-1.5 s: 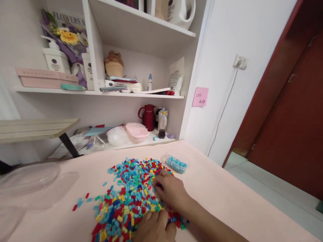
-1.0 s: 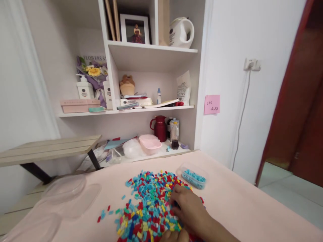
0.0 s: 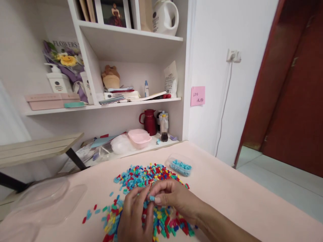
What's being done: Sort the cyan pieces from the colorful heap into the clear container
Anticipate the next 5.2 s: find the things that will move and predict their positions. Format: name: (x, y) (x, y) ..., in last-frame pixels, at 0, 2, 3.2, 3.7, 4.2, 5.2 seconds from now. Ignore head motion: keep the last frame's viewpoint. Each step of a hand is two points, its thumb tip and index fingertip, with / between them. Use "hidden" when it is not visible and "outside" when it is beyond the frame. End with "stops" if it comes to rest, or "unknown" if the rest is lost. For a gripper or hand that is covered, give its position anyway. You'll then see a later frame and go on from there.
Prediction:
small cyan plastic piece: (152, 198) hidden hidden hidden hidden (184, 157)
right hand: (155, 203)/(151, 197) (152, 202)/(142, 202) (147, 205)/(148, 200) (147, 201)/(149, 200) (149, 195)/(149, 197) (188, 152)/(185, 150)

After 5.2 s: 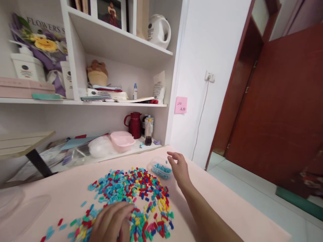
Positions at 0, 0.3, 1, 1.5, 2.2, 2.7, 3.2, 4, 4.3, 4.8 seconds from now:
small cyan plastic piece: hidden hidden hidden hidden (135, 197) (131, 199) (130, 203) (130, 203) (129, 203) (127, 201)
right hand: (170, 156)/(168, 154) (161, 163)/(157, 161) (139, 204)/(132, 208) (137, 207)/(132, 205) (138, 198)/(136, 199) (134, 199)/(133, 200) (134, 201)/(131, 203) (133, 202)/(129, 205) (133, 202)/(129, 204) (131, 205)/(124, 198)

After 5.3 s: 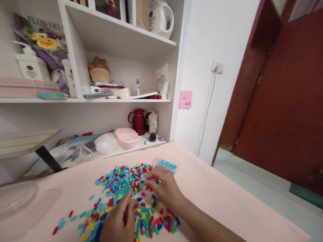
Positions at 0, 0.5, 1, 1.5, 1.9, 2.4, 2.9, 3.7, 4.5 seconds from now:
left hand: (130, 205)/(133, 192) (122, 202)/(124, 194) (121, 202)/(124, 194) (123, 202)/(125, 195) (123, 202)/(126, 196) (124, 202)/(128, 196) (130, 204)/(132, 193) (133, 204)/(135, 188) (131, 203)/(135, 195)
right hand: (146, 180)/(146, 180) (174, 157)/(170, 154) (147, 195)/(142, 199) (148, 207)/(140, 205) (151, 195)/(143, 197) (147, 203)/(142, 201) (143, 199)/(140, 197) (139, 195)/(141, 199) (139, 199)/(141, 201)

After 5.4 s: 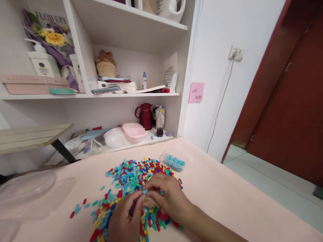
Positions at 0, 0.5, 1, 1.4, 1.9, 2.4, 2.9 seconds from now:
small cyan plastic piece: (145, 192) (179, 147) hidden hidden hidden hidden hidden
right hand: (147, 194)/(142, 193) (179, 151)/(176, 149) (163, 168)/(158, 166) (152, 194)/(146, 194) (151, 193)/(147, 193) (147, 189)/(146, 190) (146, 190)/(146, 186)

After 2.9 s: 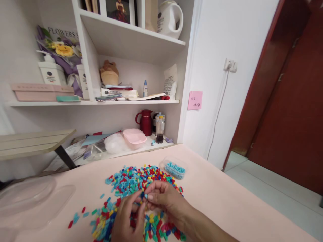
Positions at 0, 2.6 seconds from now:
left hand: (142, 203)/(140, 193) (129, 205)/(133, 198)
right hand: (146, 197)/(147, 194) (173, 163)/(168, 161)

